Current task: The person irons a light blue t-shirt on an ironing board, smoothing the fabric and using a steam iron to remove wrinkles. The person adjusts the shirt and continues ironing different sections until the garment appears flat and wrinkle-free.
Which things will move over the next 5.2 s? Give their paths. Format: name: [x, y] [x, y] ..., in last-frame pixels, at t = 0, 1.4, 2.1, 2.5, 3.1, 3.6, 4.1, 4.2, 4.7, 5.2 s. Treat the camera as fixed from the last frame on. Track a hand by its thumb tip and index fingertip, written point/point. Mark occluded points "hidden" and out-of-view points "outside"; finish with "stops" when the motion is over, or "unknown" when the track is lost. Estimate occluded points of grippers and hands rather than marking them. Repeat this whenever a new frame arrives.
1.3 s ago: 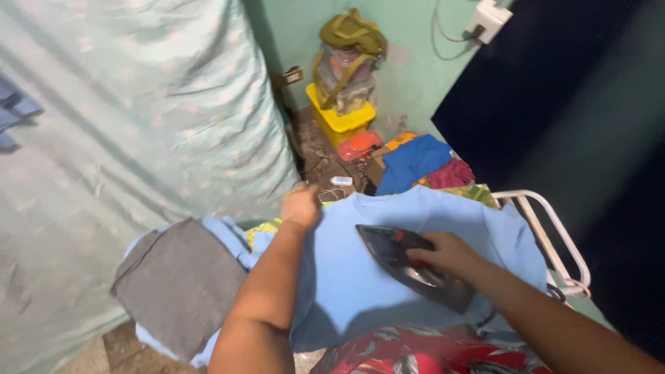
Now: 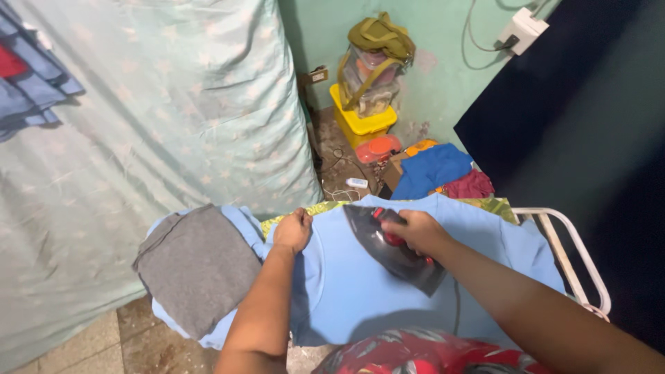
black and red steam iron: [395, 249] [361, 248] [341, 228] [388, 283] [363, 230] [354, 236] [356, 259] [345, 241] [390, 279] [385, 226]
light blue t-shirt: [410, 275] [397, 271] [394, 273] [394, 267] [396, 273] [398, 276] [403, 277] [401, 277] [399, 273] [395, 278]
right hand: [385, 221]/[396, 228] [352, 234]/[363, 235] [327, 200]/[339, 207] [391, 277]/[390, 269] [352, 211]/[362, 216] [338, 212]/[352, 221] [345, 234]/[360, 245] [327, 213]/[346, 227] [384, 271]/[384, 266] [373, 194]/[385, 210]

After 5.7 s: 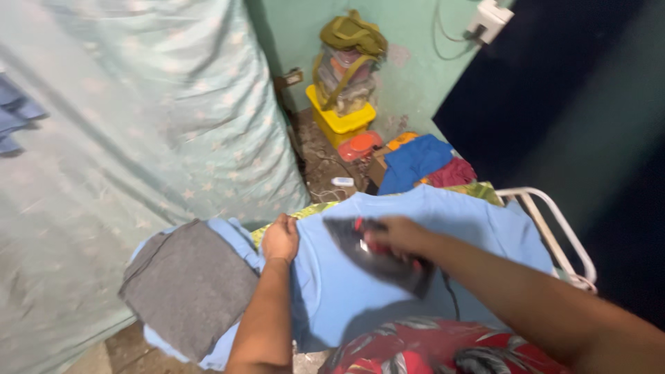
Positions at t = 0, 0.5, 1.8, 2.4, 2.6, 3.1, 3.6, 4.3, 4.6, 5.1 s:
black and red steam iron: [380, 255] [471, 261] [465, 232] [450, 274] [418, 284] [399, 301] [364, 330] [358, 239] [397, 274] [493, 268]
light blue t-shirt: [395, 270] [398, 269] [398, 269] [398, 269] [398, 269] [414, 263] [411, 256] [414, 269] stops
left hand: [293, 219]/[290, 223] [363, 239]/[342, 213] [380, 271]/[359, 246] [367, 281]/[352, 260] [347, 300]/[336, 280] [304, 291]/[303, 289] [296, 270]/[298, 268] [366, 304]/[351, 280] [352, 286]/[343, 271] [381, 258]/[361, 235]
right hand: [367, 238]/[372, 237] [466, 231]/[460, 236] [462, 199]/[469, 216] [443, 259]/[451, 263] [405, 271]/[412, 270] [386, 300]/[390, 291] [368, 349]/[361, 321] [336, 213]/[349, 218] [389, 260]/[400, 261] [499, 230]/[501, 249]

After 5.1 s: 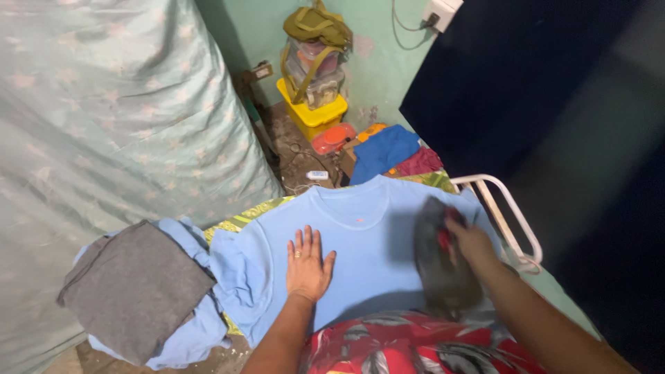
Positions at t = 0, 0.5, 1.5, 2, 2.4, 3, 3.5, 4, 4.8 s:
black and red steam iron: [445, 258] [433, 242] [435, 248] [410, 245] [465, 278] [519, 228] [520, 221] stops
light blue t-shirt: [359, 260] [359, 260] [359, 260] [359, 260] [359, 260] [364, 265] [371, 269] [391, 278] [354, 259]
left hand: [333, 254]/[314, 231] [333, 255]/[316, 234] [332, 254]/[319, 233] [332, 255]/[320, 232] [377, 264]/[365, 237] [253, 251]/[227, 235] [273, 258]/[261, 246] [143, 307]/[155, 289] [243, 230]/[236, 245]
right hand: [447, 220]/[450, 239] [429, 210]/[433, 228] [426, 220]/[431, 230] [399, 217]/[404, 227] [462, 252]/[463, 255] [515, 199]/[533, 201] [441, 219]/[446, 205] [567, 197]/[561, 186] [434, 198]/[446, 199]

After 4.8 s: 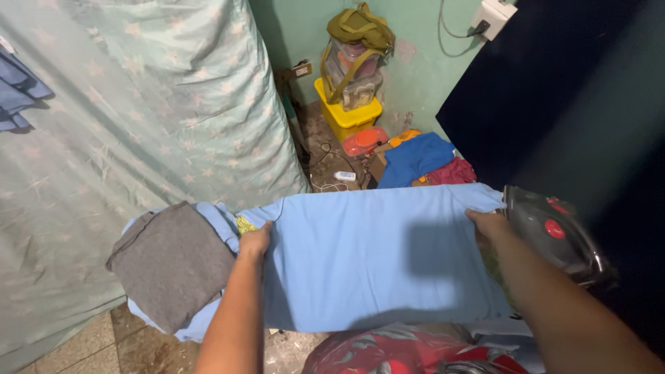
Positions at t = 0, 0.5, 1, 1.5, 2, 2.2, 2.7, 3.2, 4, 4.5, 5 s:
black and red steam iron: [553, 237] [553, 237] [553, 237] [553, 237] [553, 237] [553, 237] [553, 237] [553, 237] [491, 283] [472, 241] [468, 229]
light blue t-shirt: [374, 260] [368, 265] [371, 262] [370, 259] [366, 258] [353, 262] [358, 261] [362, 256] [372, 259] stops
left hand: [269, 221]/[261, 235] [244, 209]/[237, 214] [259, 298]/[256, 301] [250, 295]/[244, 293] [476, 199]/[468, 198] [468, 195]/[461, 195] [466, 204]/[470, 196] [470, 250]/[457, 221] [352, 261]/[333, 238] [330, 260]/[306, 238] [343, 261]/[332, 231]
right hand: [461, 206]/[474, 209] [467, 187]/[473, 187] [486, 265]/[470, 268] [492, 269]/[502, 271] [483, 266]/[490, 269] [479, 264]/[484, 271] [486, 274]/[491, 275] [487, 270]/[491, 271] [490, 265]/[491, 262] [464, 214]/[477, 231] [466, 203]/[474, 212]

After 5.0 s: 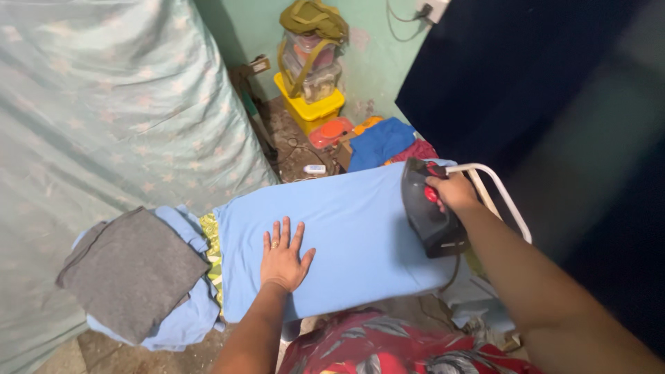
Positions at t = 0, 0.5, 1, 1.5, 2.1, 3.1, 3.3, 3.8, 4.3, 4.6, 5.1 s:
black and red steam iron: [432, 208] [441, 222] [414, 259] [412, 267] [412, 263] [268, 237] [264, 237] [282, 240] [421, 215] [288, 256] [273, 287]
light blue t-shirt: [338, 241] [338, 241] [338, 241] [338, 241] [338, 241] [341, 247] [337, 249] [343, 244] [329, 252] [328, 252] [308, 250]
left hand: [313, 250]/[300, 222] [316, 253]/[302, 224] [320, 257]/[300, 230] [329, 273]/[304, 243] [328, 270]/[305, 241] [237, 267]/[235, 270] [235, 269]/[235, 272] [230, 268]/[232, 269] [221, 268]/[220, 274] [224, 267]/[222, 269] [227, 303]/[226, 298]
right hand: [428, 182]/[436, 190] [437, 193]/[445, 204] [408, 241]/[420, 236] [413, 262]/[403, 243] [417, 258]/[414, 245] [241, 224]/[256, 217] [235, 222]/[249, 214] [259, 225]/[275, 214] [412, 199]/[417, 198] [265, 242]/[282, 239] [251, 276]/[272, 264]

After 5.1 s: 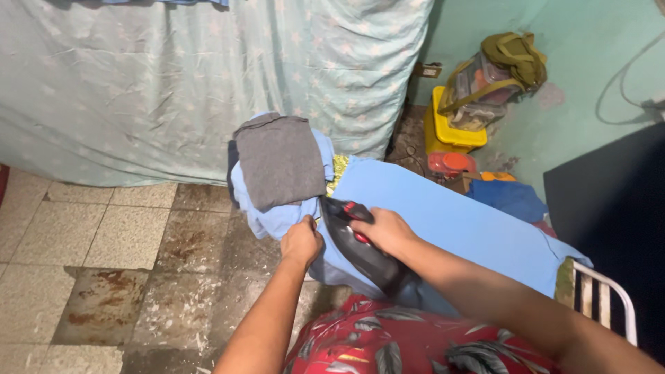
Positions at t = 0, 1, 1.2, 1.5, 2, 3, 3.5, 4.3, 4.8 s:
black and red steam iron: [363, 245] [368, 268] [393, 279] [365, 270] [373, 240] [395, 269] [489, 309] [554, 297] [546, 293]
light blue t-shirt: [436, 237] [445, 244] [445, 244] [445, 244] [443, 249] stops
left hand: [313, 231]/[313, 227] [297, 219]/[301, 218] [296, 219]/[300, 218] [294, 222]/[301, 218] [323, 243]/[312, 240] [349, 220]/[337, 199] [369, 228]/[353, 199] [357, 223]/[348, 203] [353, 229]/[348, 205]
right hand: [354, 224]/[371, 227] [361, 262]/[375, 252] [389, 276]/[401, 263] [362, 264]/[375, 254] [361, 219]/[377, 226] [398, 268]/[406, 257] [494, 307]/[491, 295] [571, 272]/[569, 290] [564, 265]/[562, 286]

